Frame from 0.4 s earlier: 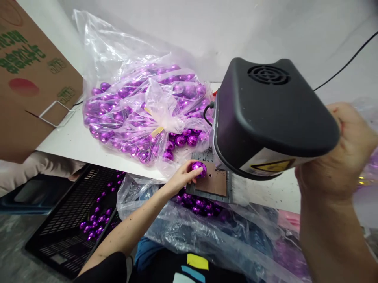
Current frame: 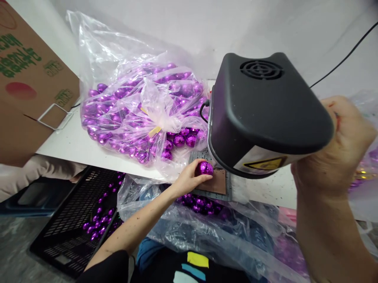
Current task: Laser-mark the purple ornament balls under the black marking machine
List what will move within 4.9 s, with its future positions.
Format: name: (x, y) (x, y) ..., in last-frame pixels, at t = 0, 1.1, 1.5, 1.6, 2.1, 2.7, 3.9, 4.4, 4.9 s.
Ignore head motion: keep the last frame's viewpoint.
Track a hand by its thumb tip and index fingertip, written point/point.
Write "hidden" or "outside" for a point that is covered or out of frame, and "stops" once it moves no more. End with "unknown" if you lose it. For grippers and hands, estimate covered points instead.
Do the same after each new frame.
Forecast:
purple ornament ball: (205, 169) (211, 174) (211, 173) (211, 173) (212, 173) (213, 173) (212, 173) (198, 190) hidden
red machine lever handle: hidden hidden hidden hidden (280, 207) (277, 204) (259, 197) (345, 127) hidden
left hand: (211, 176)/(208, 163) (219, 181)/(218, 168) unknown

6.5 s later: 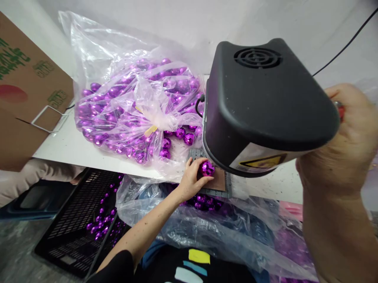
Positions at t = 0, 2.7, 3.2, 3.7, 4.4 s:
purple ornament ball: hidden hidden (187, 139) (188, 138) (200, 167)
left hand: (213, 177)/(212, 163) (219, 178)/(215, 164) (197, 208)/(200, 180) (189, 144)/(191, 133) (206, 171)/(203, 158)

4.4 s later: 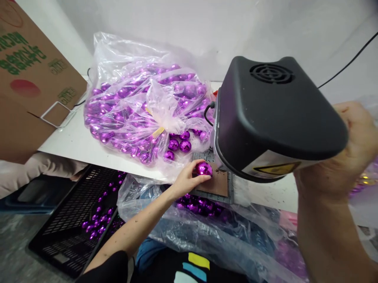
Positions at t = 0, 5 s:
left hand: (210, 175)/(206, 162) (218, 181)/(215, 168)

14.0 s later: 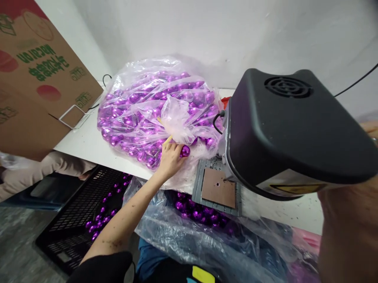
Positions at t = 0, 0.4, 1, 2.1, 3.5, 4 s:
purple ornament ball: (185, 151) (192, 170) (217, 182) (220, 184) (214, 187) hidden
red machine lever handle: hidden hidden (373, 145) (322, 230) hidden hidden
left hand: (186, 156)/(186, 146) (187, 166)/(194, 161) (222, 189)/(221, 175) (230, 192)/(228, 180) (220, 195)/(218, 177) (201, 184)/(205, 170)

